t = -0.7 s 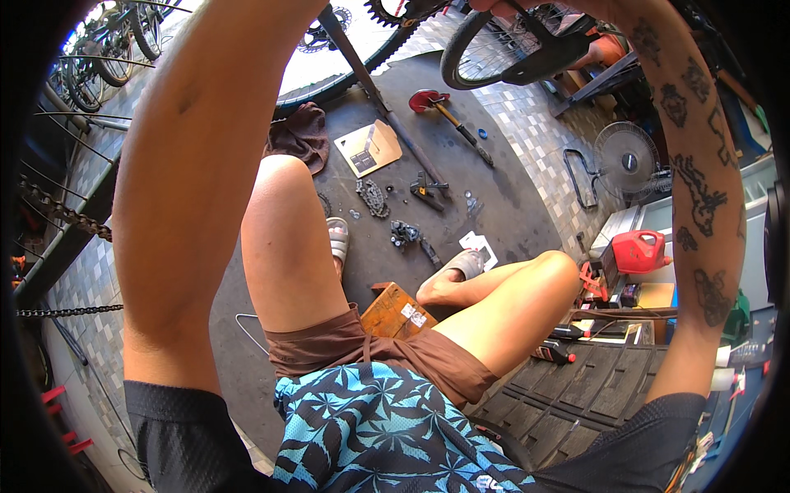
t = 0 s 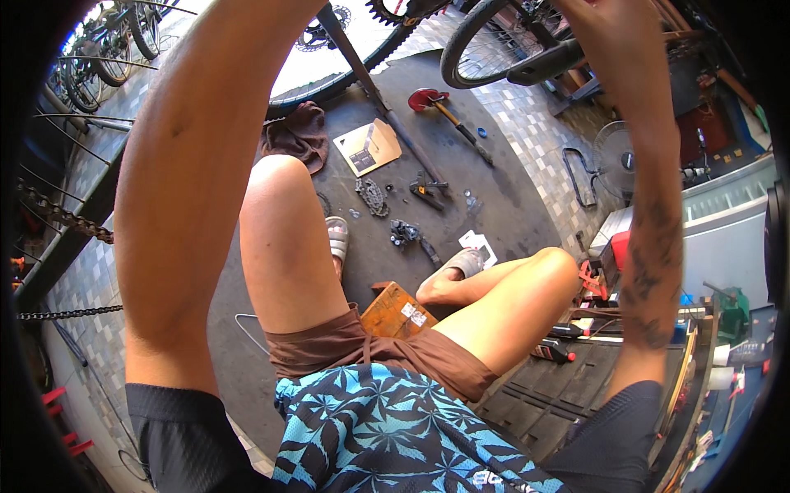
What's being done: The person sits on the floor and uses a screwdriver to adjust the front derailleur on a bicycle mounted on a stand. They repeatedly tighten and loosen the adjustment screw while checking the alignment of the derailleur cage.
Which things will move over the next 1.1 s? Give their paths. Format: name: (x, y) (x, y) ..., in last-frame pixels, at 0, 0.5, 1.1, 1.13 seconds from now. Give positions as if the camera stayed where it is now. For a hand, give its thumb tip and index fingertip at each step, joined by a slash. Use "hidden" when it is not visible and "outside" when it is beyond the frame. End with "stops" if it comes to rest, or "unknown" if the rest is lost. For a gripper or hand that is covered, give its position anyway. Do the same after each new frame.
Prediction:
black T-handle screwdriver: (546, 62) (558, 50) (565, 51) (569, 51)
right hand: outside (574, 17)/(556, 21) (537, 34)/(563, 27) (539, 36)/(586, 25)

